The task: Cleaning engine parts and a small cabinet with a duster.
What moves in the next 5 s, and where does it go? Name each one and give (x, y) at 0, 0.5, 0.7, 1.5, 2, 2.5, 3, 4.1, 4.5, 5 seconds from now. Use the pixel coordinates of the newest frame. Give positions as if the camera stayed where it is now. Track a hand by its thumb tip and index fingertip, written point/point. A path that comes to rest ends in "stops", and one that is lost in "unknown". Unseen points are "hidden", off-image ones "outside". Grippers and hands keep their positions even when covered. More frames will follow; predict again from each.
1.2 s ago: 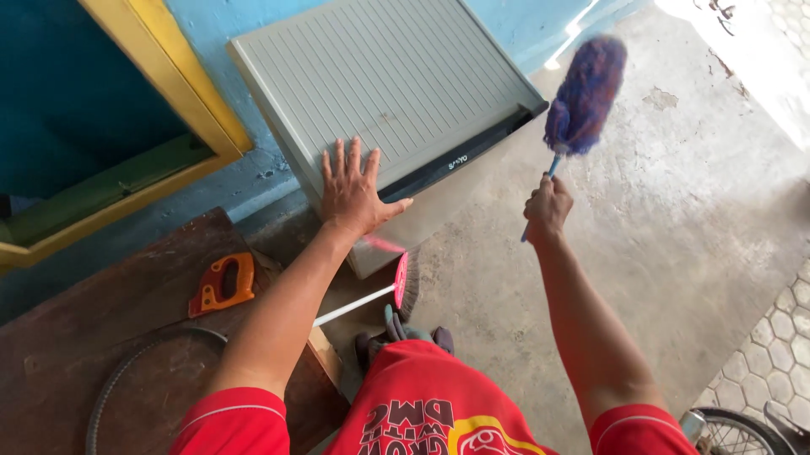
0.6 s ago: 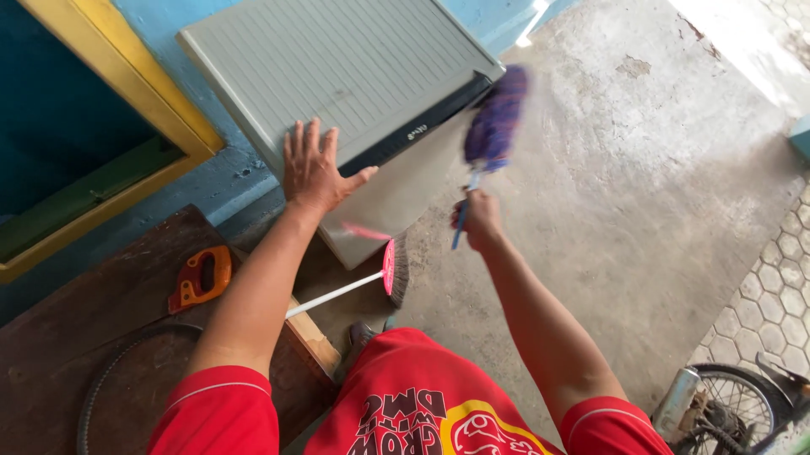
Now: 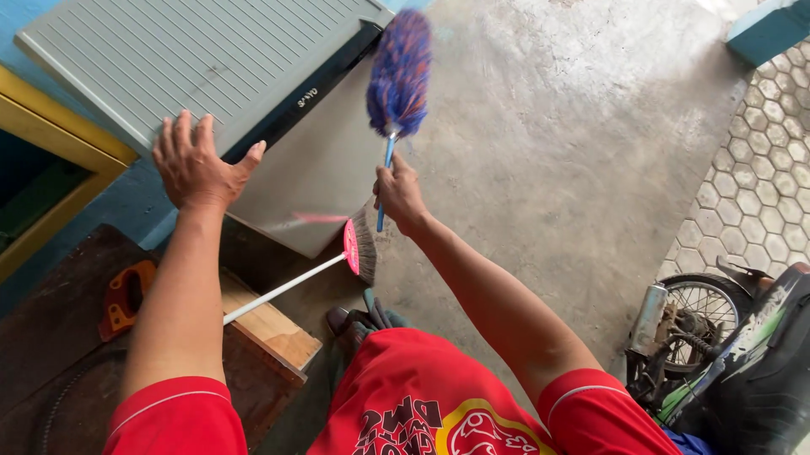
purple feather duster with blue handle: (396, 101) (410, 110) (386, 109) (273, 236) (261, 210) (318, 122) (306, 190) (278, 227) (306, 177) (289, 183)
left hand: (263, 145)/(207, 115) (260, 142)/(204, 111) (260, 146)/(206, 115) (232, 156)/(218, 119) (230, 164)/(215, 125) (228, 169)/(208, 124) (229, 170)/(208, 125) (228, 192)/(183, 143) (216, 203)/(175, 150) (203, 203)/(188, 140)
right hand: (380, 169)/(376, 159) (399, 166)/(402, 144) (373, 166)/(384, 135) (277, 246)/(281, 253) (236, 261)/(250, 237) (289, 183)/(317, 150) (316, 191)/(317, 196) (298, 228)/(298, 231) (302, 218)/(310, 194) (277, 242)/(296, 210)

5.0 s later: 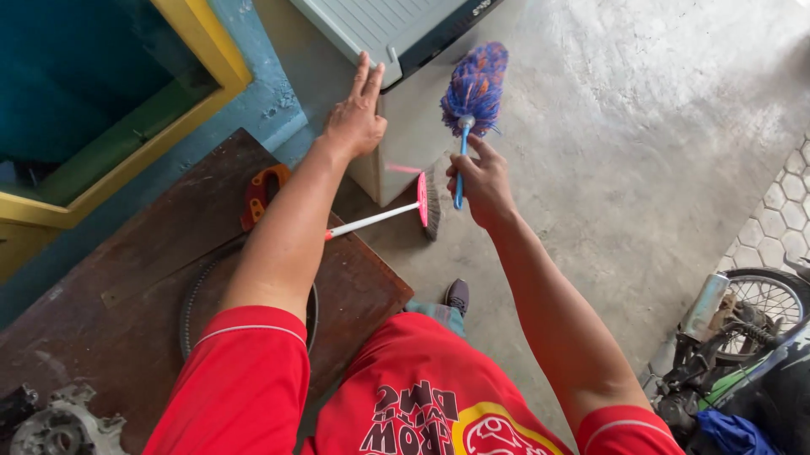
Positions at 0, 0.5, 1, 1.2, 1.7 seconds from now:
purple feather duster with blue handle: (471, 106) (447, 116) (390, 179) (376, 135) (354, 148)
left hand: (376, 122)/(378, 61) (371, 124)/(375, 59) (368, 128)/(375, 66) (362, 151)/(362, 116) (399, 201)/(405, 205)
right hand: (453, 158)/(461, 136) (426, 143)/(429, 137) (418, 206)/(410, 195) (428, 194)/(420, 176) (400, 224)/(398, 220)

